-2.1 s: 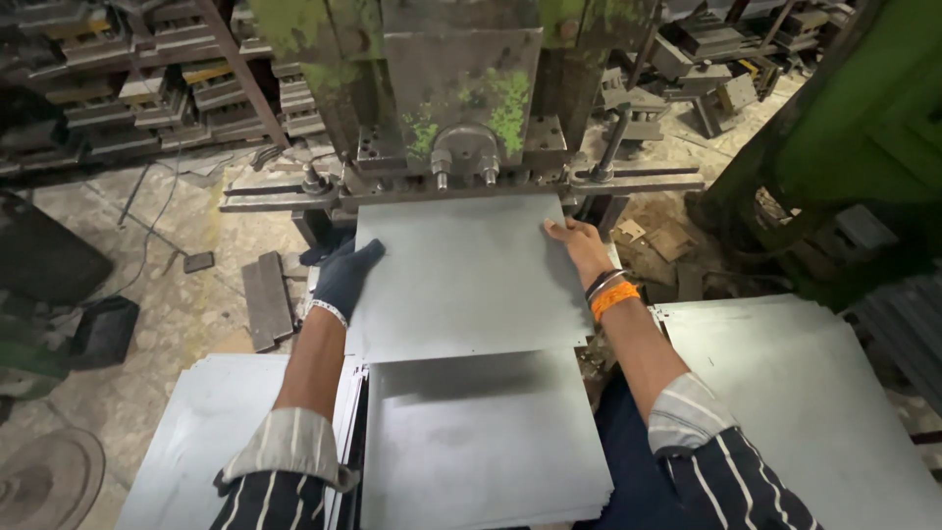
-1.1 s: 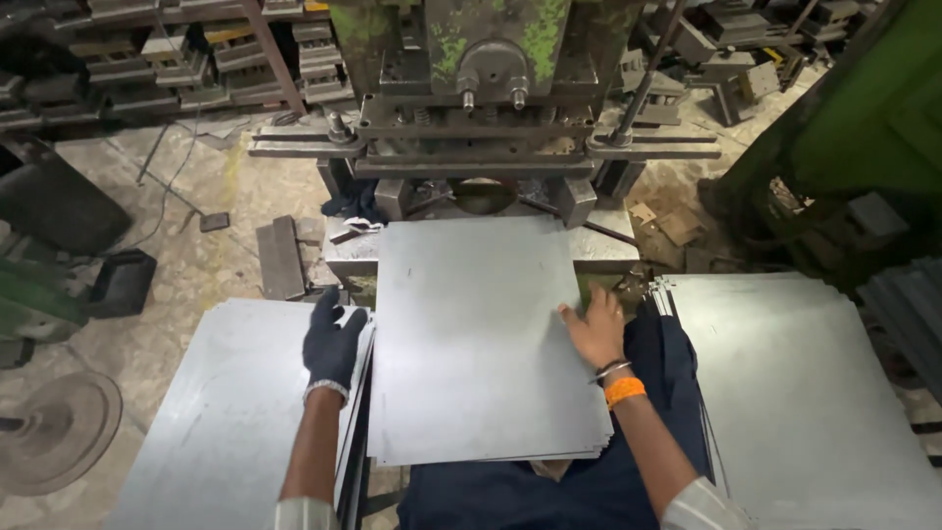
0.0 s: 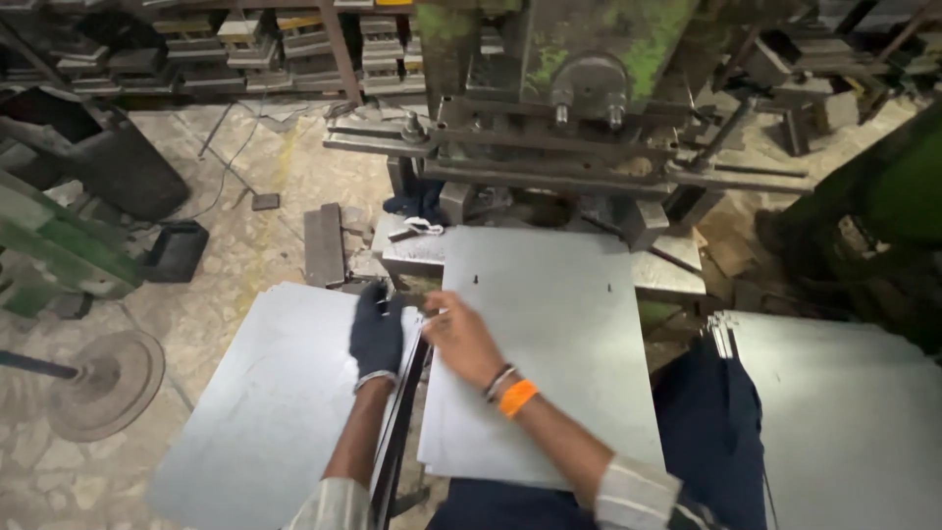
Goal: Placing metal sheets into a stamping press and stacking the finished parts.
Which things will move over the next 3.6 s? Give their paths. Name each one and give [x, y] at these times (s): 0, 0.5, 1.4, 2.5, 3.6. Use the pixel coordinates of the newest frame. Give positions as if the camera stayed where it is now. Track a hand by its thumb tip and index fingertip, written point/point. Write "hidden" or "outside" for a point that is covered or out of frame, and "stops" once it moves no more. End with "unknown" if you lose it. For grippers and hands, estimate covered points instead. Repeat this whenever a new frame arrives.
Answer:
grey metal sheet: [287, 405] [304, 395] [239, 411] [564, 287] [554, 244]
left hand: [397, 291]/[381, 283] [276, 361]/[222, 357] [143, 338]/[113, 378] [461, 273]/[435, 249] [488, 206]/[464, 205]
right hand: [429, 329]/[429, 298] [386, 386]/[390, 364] [334, 434]/[340, 384] [650, 286]/[650, 277] [636, 222]/[637, 221]

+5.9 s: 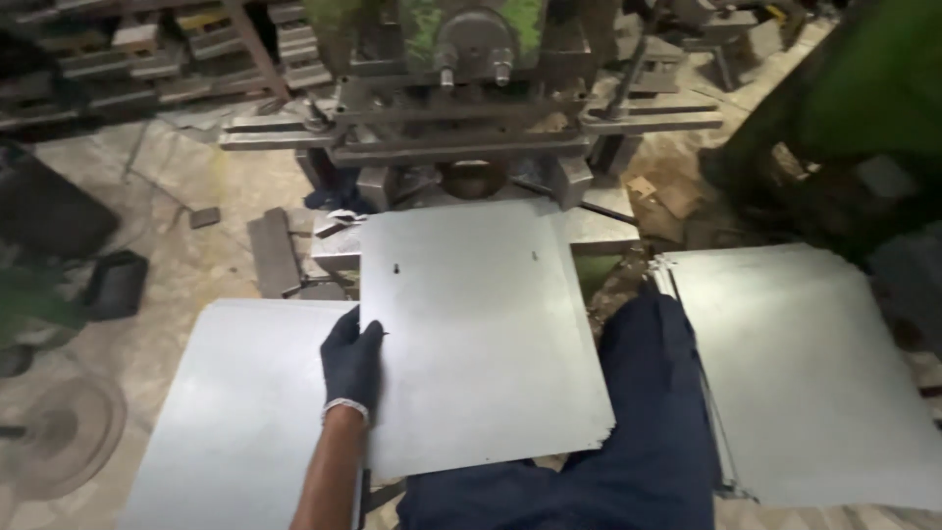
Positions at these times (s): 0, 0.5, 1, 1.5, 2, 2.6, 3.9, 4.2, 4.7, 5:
grey metal sheet: [478, 336] [467, 340] [483, 328] [491, 367] stops
grey metal sheet: [243, 412] [243, 412] [243, 412] [243, 412] [270, 424] [224, 393] [472, 222] [473, 200] [478, 193] [481, 192]
left hand: [379, 326]/[366, 310] [367, 327]/[352, 309] [394, 326]/[376, 309] [407, 365]/[401, 346] [191, 383]/[142, 415] [130, 349]/[127, 378] [342, 215]/[356, 212] [385, 201]/[385, 193] [402, 178]/[385, 180] [406, 174]/[388, 178]

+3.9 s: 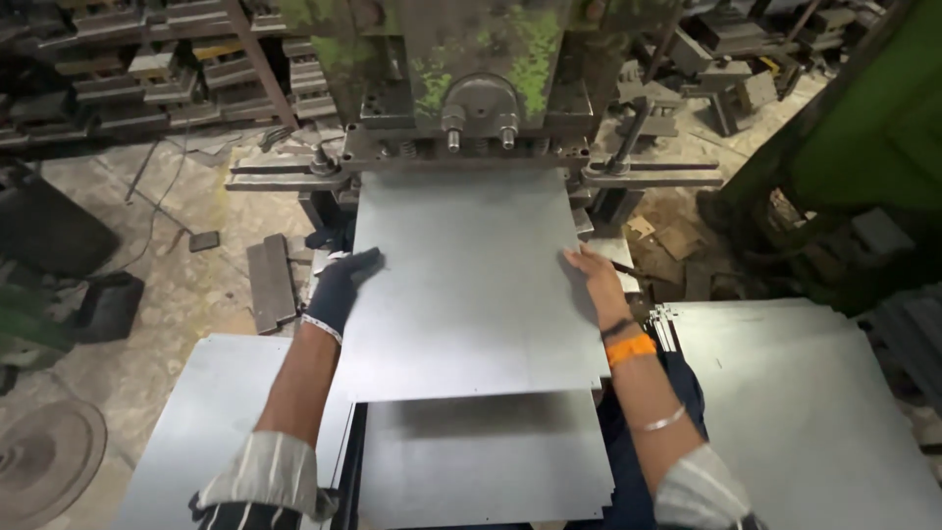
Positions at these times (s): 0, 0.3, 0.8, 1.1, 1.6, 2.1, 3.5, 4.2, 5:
grey metal sheet: [471, 277] [472, 255] [476, 250] [478, 249] [477, 252] [476, 255] [486, 375] [484, 438] [484, 438]
grey metal sheet: [221, 420] [221, 420] [221, 420] [221, 420] [221, 420] [221, 420] [221, 420] [251, 478] [222, 425]
left hand: [342, 261]/[356, 257] [384, 249]/[385, 240] [402, 228]/[386, 228] [406, 224]/[388, 226] [409, 226]/[390, 230] [410, 224]/[392, 224] [421, 343]/[381, 318] [251, 396]/[208, 386] [103, 394]/[103, 432]
right hand: [579, 267]/[569, 250] [576, 249]/[561, 228] [563, 219]/[567, 216] [566, 219]/[567, 218] [565, 219]/[565, 221] [556, 215]/[558, 215] [559, 347]/[585, 324] [327, 406]/[337, 364] [302, 425]/[303, 405]

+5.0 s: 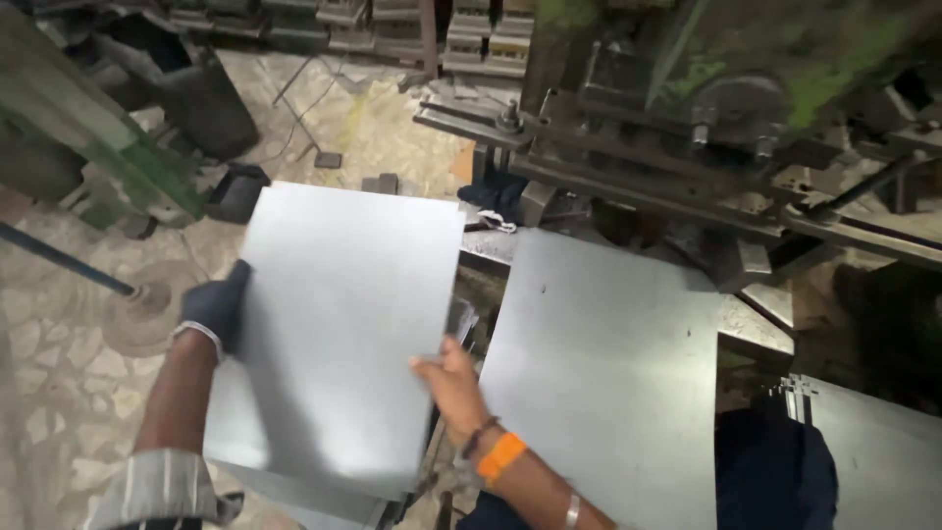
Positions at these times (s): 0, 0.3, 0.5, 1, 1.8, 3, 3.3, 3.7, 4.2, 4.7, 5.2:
grey metal sheet: [341, 336] [503, 376] [577, 400] [612, 297] [615, 278] [597, 250] [597, 245] [595, 244] [590, 246] [595, 260] [566, 367]
left hand: [248, 269]/[236, 303] [371, 352]/[378, 328] [488, 367]/[483, 346] [528, 283]/[507, 245] [519, 247]/[521, 232] [568, 199]/[532, 195] [583, 194]/[542, 193] [588, 194]/[548, 186] [586, 196]/[543, 188] [574, 225]/[541, 206] [527, 346]/[508, 315]
right hand: [421, 365]/[422, 346] [632, 389]/[644, 379] [696, 418]/[693, 389] [748, 334]/[754, 304] [759, 311]/[763, 294] [740, 246]/[742, 244] [732, 244]/[733, 240] [725, 243]/[729, 238] [722, 242]/[723, 240] [735, 277]/[745, 256] [708, 402]/[716, 372]

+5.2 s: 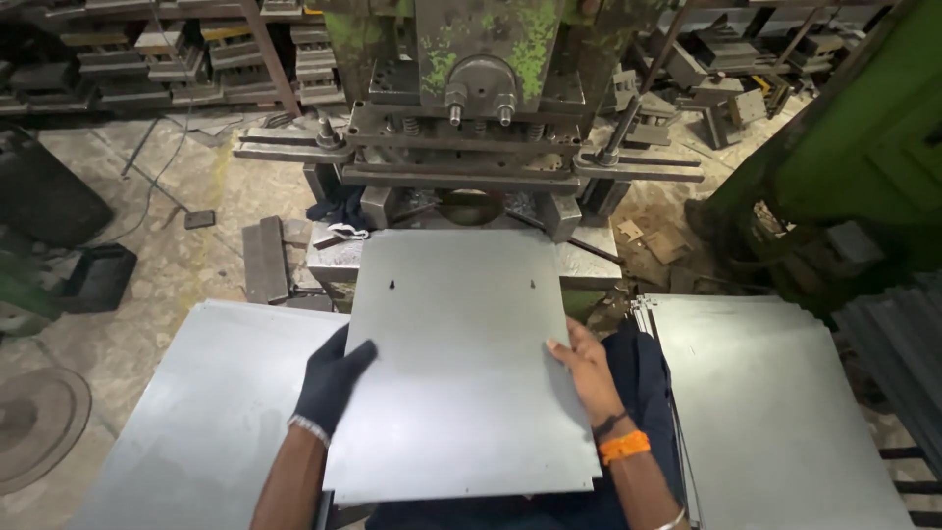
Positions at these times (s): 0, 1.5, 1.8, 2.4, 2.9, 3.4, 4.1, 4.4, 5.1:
grey metal sheet: [462, 361] [466, 410] stops
grey metal sheet: [213, 412] [214, 446] [187, 438] [296, 350] [458, 280] [461, 238] stops
left hand: [373, 349]/[357, 326] [154, 398]/[109, 436] [101, 375]/[88, 416] [197, 298]/[200, 323] [372, 286]/[348, 260] [390, 221]/[373, 218] [383, 212]/[373, 209] [383, 211]/[374, 209] [393, 210]/[377, 210]
right hand: [549, 348]/[554, 321] [299, 416]/[315, 387] [274, 426]/[317, 382] [390, 335]/[392, 313] [558, 270]/[560, 251] [549, 220]/[550, 208] [546, 205]/[551, 201] stops

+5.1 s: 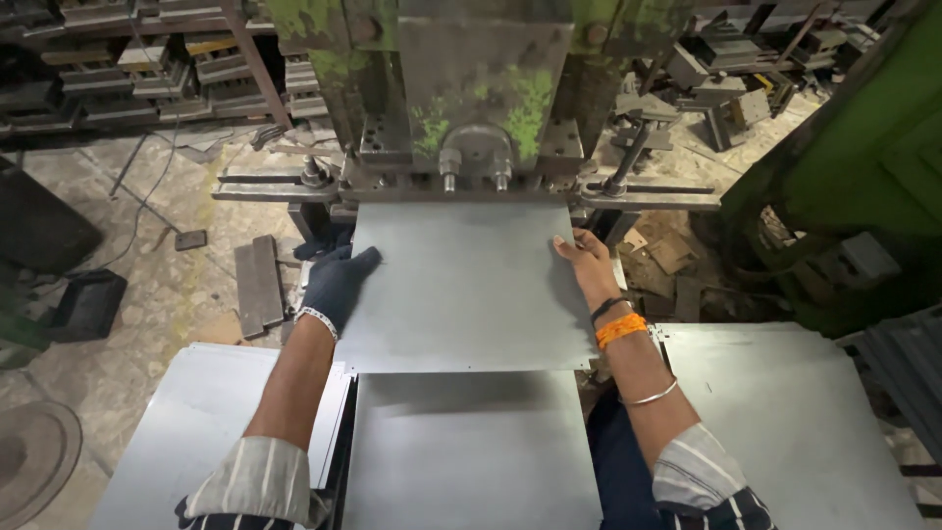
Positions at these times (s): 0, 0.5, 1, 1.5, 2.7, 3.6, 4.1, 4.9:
grey metal sheet: [465, 274] [450, 338] [459, 488] [446, 469] outside stops
grey metal sheet: [206, 427] [206, 427] [206, 427] [206, 427] [155, 512] [427, 388] [456, 306] [454, 279]
left hand: [385, 254]/[369, 252] [387, 284]/[369, 260] [360, 436]/[344, 386] [402, 385]/[362, 350] [84, 442]/[66, 482] [343, 399]/[342, 365] [358, 284]/[359, 270] [372, 248]/[358, 237]
right hand: [555, 239]/[561, 234] [560, 273]/[568, 248] [565, 400]/[569, 360] [545, 387]/[575, 362] [284, 473]/[303, 454] [550, 363]/[543, 339] [561, 284]/[564, 266] [557, 254]/[559, 243]

